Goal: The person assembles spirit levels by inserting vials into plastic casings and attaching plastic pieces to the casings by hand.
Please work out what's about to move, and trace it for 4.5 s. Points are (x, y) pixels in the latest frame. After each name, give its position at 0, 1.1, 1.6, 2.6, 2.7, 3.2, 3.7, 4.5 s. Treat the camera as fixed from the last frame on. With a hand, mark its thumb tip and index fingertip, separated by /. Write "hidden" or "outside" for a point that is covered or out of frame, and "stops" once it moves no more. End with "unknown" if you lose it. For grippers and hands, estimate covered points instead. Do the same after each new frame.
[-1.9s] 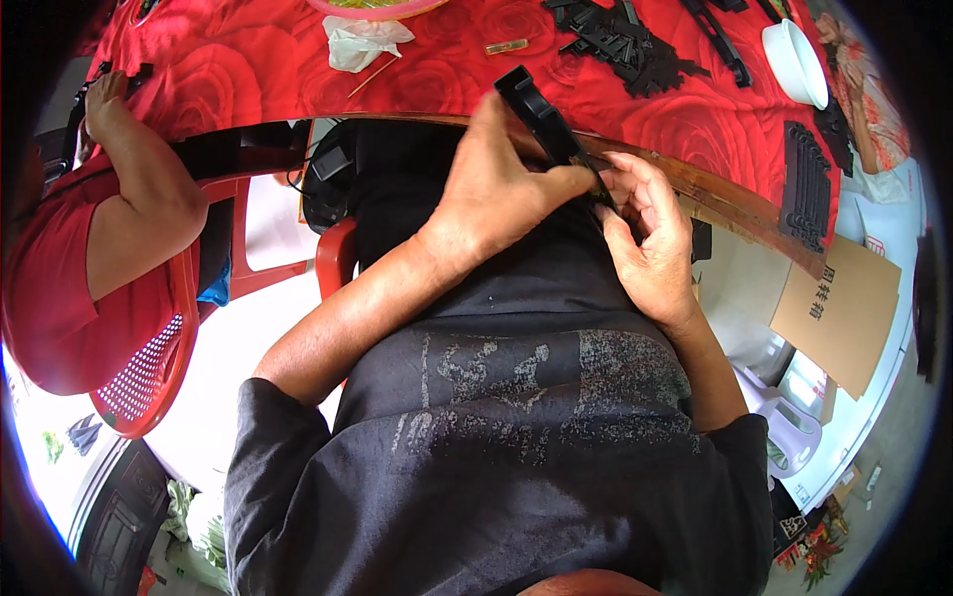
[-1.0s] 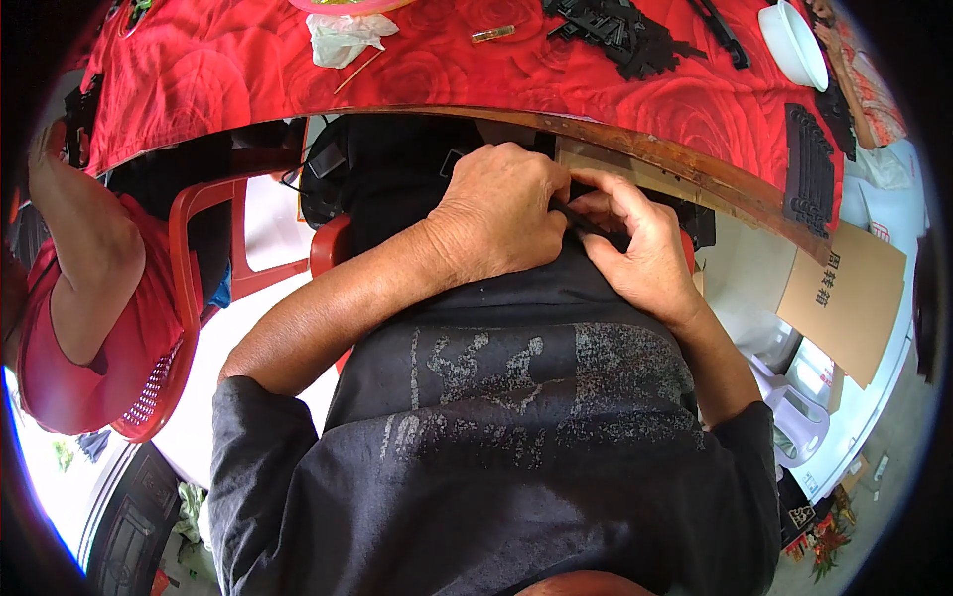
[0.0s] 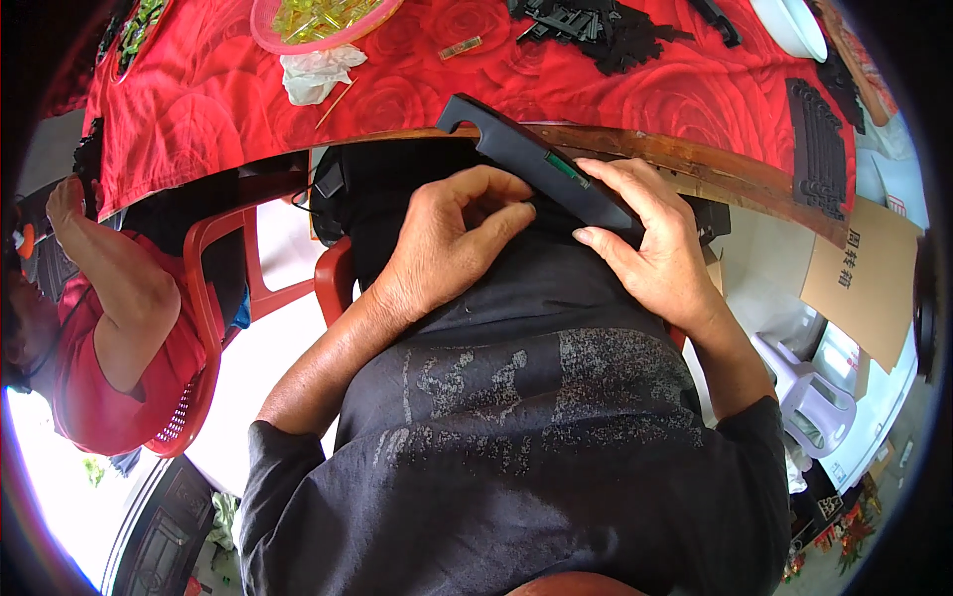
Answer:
black plastic spirit level casing: (542, 164) (522, 130) (531, 129) (554, 121) (558, 123) (561, 130) stops
left hand: (524, 219)/(523, 197) (538, 152)/(539, 138) (542, 146)/(548, 136) (550, 126)/(556, 114) (545, 119)/(552, 110) (547, 124)/(552, 110) (549, 130)/(554, 115) (543, 125)/(556, 122)
right hand: (585, 234)/(584, 168) (576, 198)/(573, 133) (582, 189)/(587, 129) (572, 185)/(562, 134) (566, 191)/(556, 140) (554, 202)/(555, 130) (555, 199)/(556, 128) (560, 198)/(553, 137)

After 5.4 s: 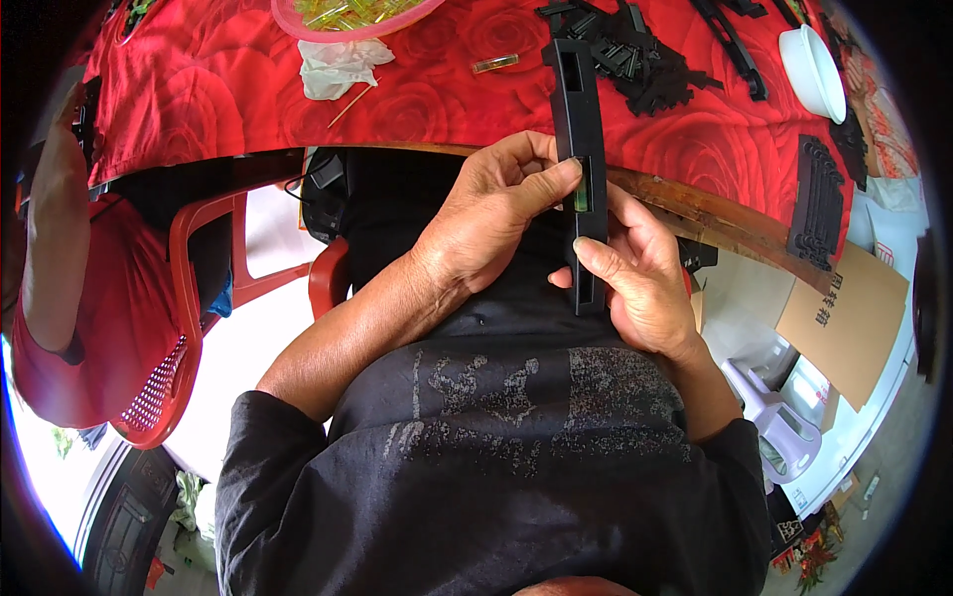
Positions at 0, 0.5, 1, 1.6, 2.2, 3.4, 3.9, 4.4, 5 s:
black plastic spirit level casing: (588, 170) (586, 173) (591, 170) (577, 167) (574, 162) (586, 151) (609, 141) (608, 132) (607, 110)
left hand: (576, 168)/(579, 163) (574, 171)/(575, 166) (581, 179)/(580, 160) (585, 194)/(579, 171) (581, 178)/(579, 169) (577, 185)/(557, 140) (570, 162)/(577, 123) (636, 236)/(733, 254) (504, 70)/(514, 39)
right hand: (580, 242)/(573, 176) (577, 245)/(569, 178) (582, 256)/(577, 179) (578, 247)/(573, 177) (583, 244)/(576, 172) (626, 213)/(607, 149) (649, 190)/(617, 139) (655, 153)/(608, 144) (673, 163)/(651, 144)

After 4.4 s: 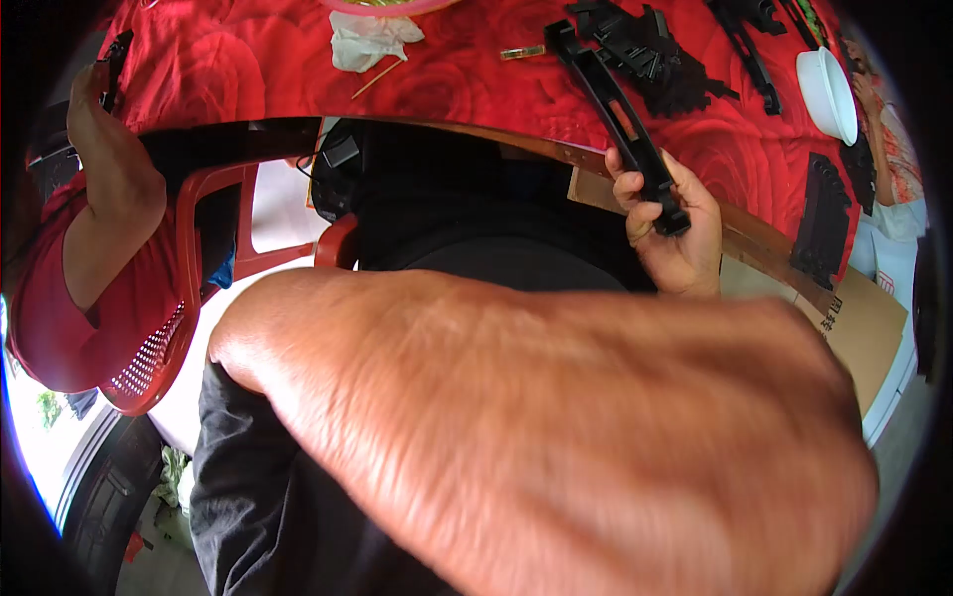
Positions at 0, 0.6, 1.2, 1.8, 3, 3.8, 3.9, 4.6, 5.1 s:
black plastic spirit level casing: (619, 125) (620, 103) (610, 99) (617, 115) (629, 128) (600, 107) (600, 107) (629, 129) (613, 114)
small yellow-green vial: (523, 52) (523, 52) (498, 43) (621, 106) hidden hidden hidden hidden hidden
left hand: (645, 185)/(737, 199) (523, 53)/(534, 25) (485, 56)/(475, 48) (611, 98)/(619, 90) (612, 118)/(624, 105) (597, 78)/(604, 78) (596, 78)/(604, 78) (605, 113)/(624, 104) (612, 99)/(625, 93)
right hand: (664, 148)/(619, 136) (681, 158)/(661, 140) (638, 155)/(659, 133) (619, 148)/(642, 123) (611, 137)/(635, 109) (608, 139)/(629, 113) stops

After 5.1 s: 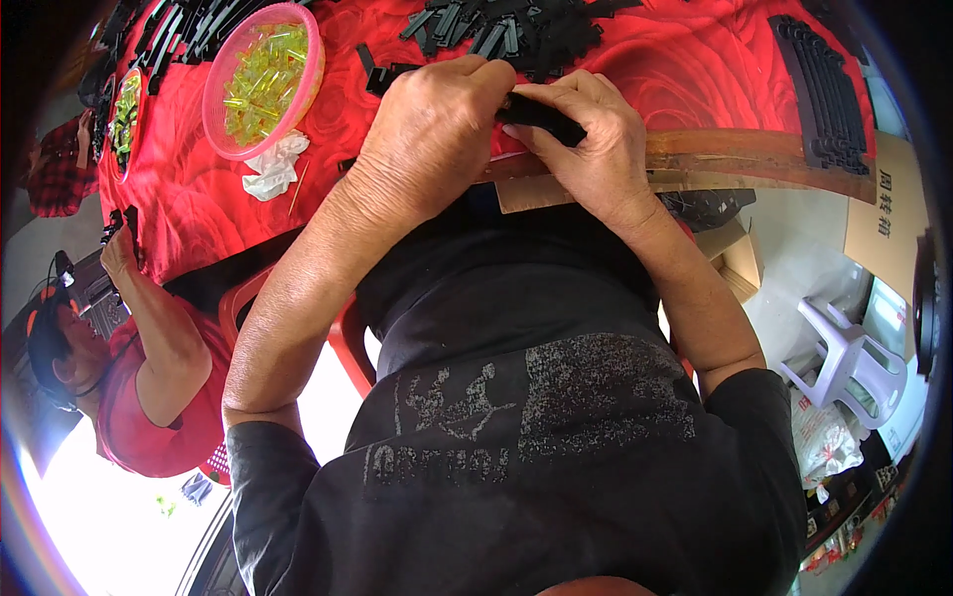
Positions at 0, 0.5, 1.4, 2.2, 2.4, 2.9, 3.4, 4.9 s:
black plastic spirit level casing: (514, 107) (511, 109) (519, 104) (497, 98) (497, 98) (485, 92) (497, 96) (492, 79)
small yellow-green vial: hidden (501, 104) hidden (486, 90) (478, 87) (455, 78) hidden (349, 83)
left hand: (495, 99)/(500, 85) (484, 96)/(493, 84) (495, 92)/(504, 84) (466, 89)/(470, 80) (467, 92)/(471, 79) (449, 72)/(450, 68) (463, 89)/(468, 74) (337, 88)/(338, 76)
right hand: (519, 130)/(521, 94) (515, 134)/(523, 94) (516, 127)/(526, 89) (522, 124)/(530, 88) (521, 125)/(527, 89) (520, 123)/(526, 87) (523, 124)/(525, 86) (531, 112)/(540, 81)

